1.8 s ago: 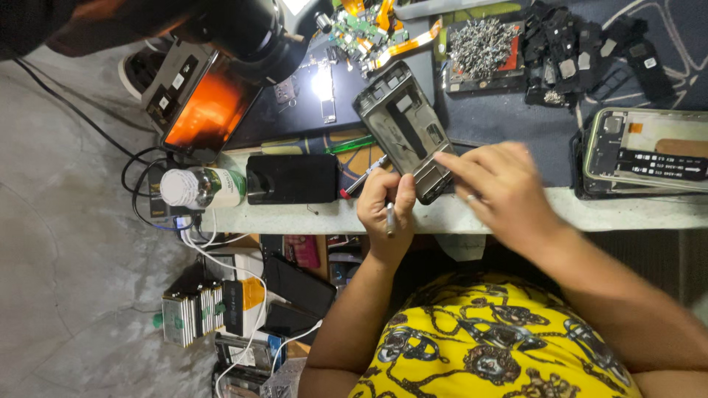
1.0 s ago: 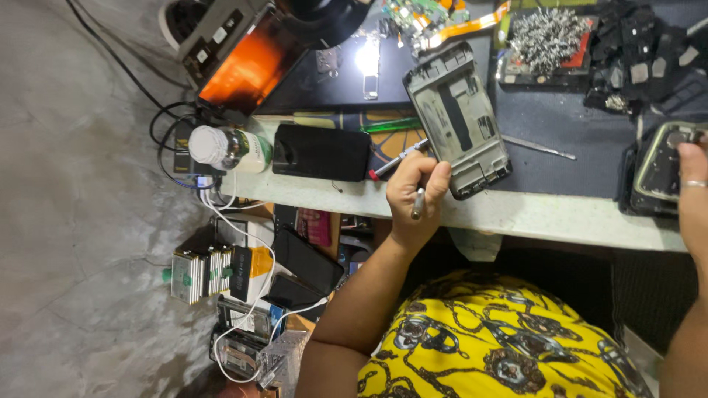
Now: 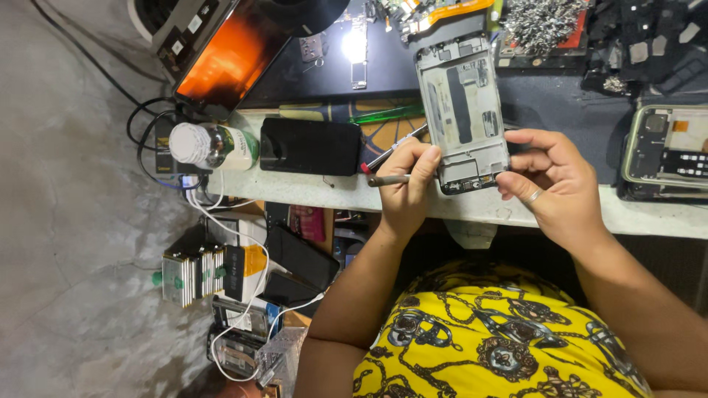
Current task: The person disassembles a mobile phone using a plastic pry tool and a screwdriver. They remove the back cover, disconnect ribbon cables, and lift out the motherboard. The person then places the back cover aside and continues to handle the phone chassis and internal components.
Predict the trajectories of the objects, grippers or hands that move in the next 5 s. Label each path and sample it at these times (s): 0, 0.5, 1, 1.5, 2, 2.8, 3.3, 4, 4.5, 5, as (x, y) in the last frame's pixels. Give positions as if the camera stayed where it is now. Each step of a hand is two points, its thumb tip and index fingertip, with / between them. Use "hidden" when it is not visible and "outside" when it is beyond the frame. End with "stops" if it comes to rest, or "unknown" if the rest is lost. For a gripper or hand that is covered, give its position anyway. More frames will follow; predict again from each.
gray phone midframe: (462, 114) (467, 107) (469, 107) (476, 106) (474, 103) (528, 82) outside outside hidden hidden
silver pen-shaped pry knife: (392, 179) (400, 184) (403, 186) (409, 187) (427, 189) (438, 203) (451, 201) (451, 200) (458, 198) (461, 205)
left hand: (432, 151)/(434, 164) (438, 151)/(440, 160) (440, 152)/(441, 160) (443, 152)/(443, 158) (452, 149)/(448, 156) (473, 158)/(469, 161) (480, 158)/(469, 164) (479, 154)/(468, 161) (484, 154)/(473, 158) (486, 157)/(475, 161)
right hand: (502, 179)/(511, 137) (503, 179)/(518, 137) (505, 179)/(519, 139) (508, 180)/(527, 138) (524, 166)/(531, 137) (590, 140)/(605, 115) outside outside outside (684, 189)/outside

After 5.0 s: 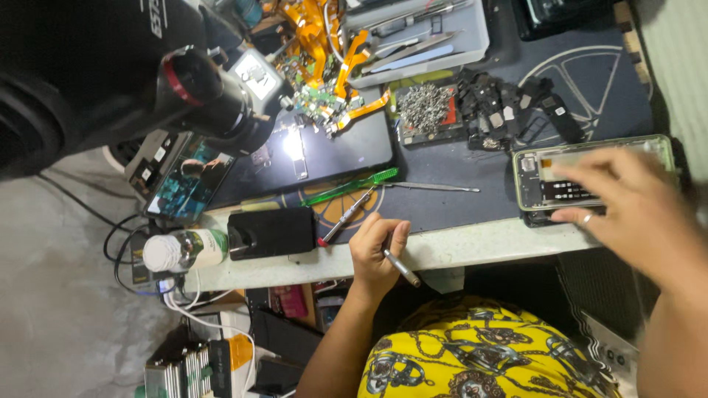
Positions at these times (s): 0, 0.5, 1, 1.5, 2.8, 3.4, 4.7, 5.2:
green-edged phone with black ribbon cables: (581, 177) (568, 185) (462, 200) (456, 192) (407, 240) (412, 243) (416, 240) (419, 236)
silver pen-shaped pry knife: (399, 266) (398, 268) (398, 271) (394, 271) (365, 294) (370, 292) (368, 293) (316, 284)
left hand: (408, 224)/(402, 228) (405, 226)/(401, 230) (404, 229)/(401, 232) (401, 229)/(396, 233) (378, 238)/(383, 240) (383, 236)/(385, 240) (379, 237)/(382, 241) (331, 253)/(362, 244)
right hand: (560, 220)/(562, 172) (576, 216)/(565, 159) (526, 154)/(452, 151) (509, 148)/(441, 152) (413, 225)/(411, 194) (412, 185)/(413, 178) (453, 142)/(465, 142) (432, 260)/(423, 224)

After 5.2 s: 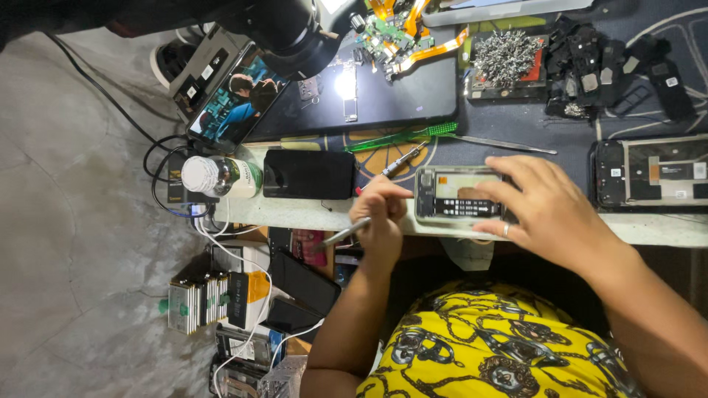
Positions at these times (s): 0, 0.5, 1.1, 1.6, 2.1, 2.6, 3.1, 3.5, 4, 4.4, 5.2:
green-edged phone with black ribbon cables: (476, 197) (461, 181) stops
silver pen-shaped pry knife: (352, 229) (363, 224) (426, 162) (364, 144) (399, 137) stops
red-capped precision screwdriver: (398, 164) (398, 164) (398, 164) (398, 164) (398, 164) (398, 164) (389, 175) (373, 181) (426, 157) (424, 158) (408, 167)
left hand: (371, 200)/(404, 198) (385, 215)/(395, 196) (407, 183)/(401, 178) (354, 152)/(347, 147) (390, 140)/(390, 134) (385, 162)/(381, 152) (378, 195)/(387, 173) (364, 190)/(360, 180) (413, 165)/(410, 155) (413, 165)/(412, 155) (409, 176)/(403, 161)
right hand: (477, 228)/(477, 187) (465, 212)/(471, 173) (464, 216)/(465, 178) (464, 223)/(465, 183) (464, 220)/(464, 180) (464, 224)/(464, 176) (450, 164)/(453, 153) (446, 161)/(450, 144) (461, 158)/(459, 129) (463, 152)/(460, 138) (465, 164)/(450, 154)

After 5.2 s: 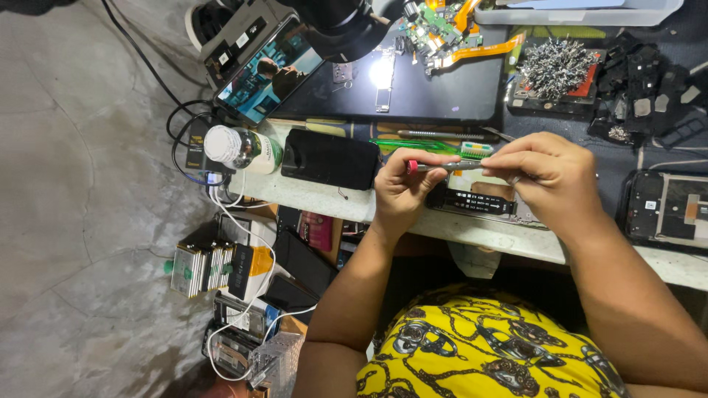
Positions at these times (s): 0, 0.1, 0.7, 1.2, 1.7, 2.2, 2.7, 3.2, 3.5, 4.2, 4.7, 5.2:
red-capped precision screwdriver: (446, 166) (445, 165) (449, 167) (447, 169) (450, 173) (455, 105) (457, 94) (453, 97) (459, 95) (444, 91) stops
left hand: (442, 174)/(438, 158) (441, 172)/(437, 158) (440, 172)/(435, 159) (439, 175)/(433, 161) (441, 181)/(434, 165) (460, 106)/(438, 79) (440, 103)/(413, 74) (438, 103)/(409, 75) (448, 103)/(419, 72) (428, 94)/(399, 69) stops
right hand: (502, 171)/(489, 158) (505, 172)/(487, 160) (503, 162)/(500, 161) (576, 87)/(573, 80) (592, 57)/(596, 45) (509, 122)/(497, 98) (505, 122)/(508, 102) (506, 124)/(502, 99) (509, 114)/(509, 99) (535, 84)/(533, 69) (584, 61)/(588, 36) (599, 87)/(567, 47)

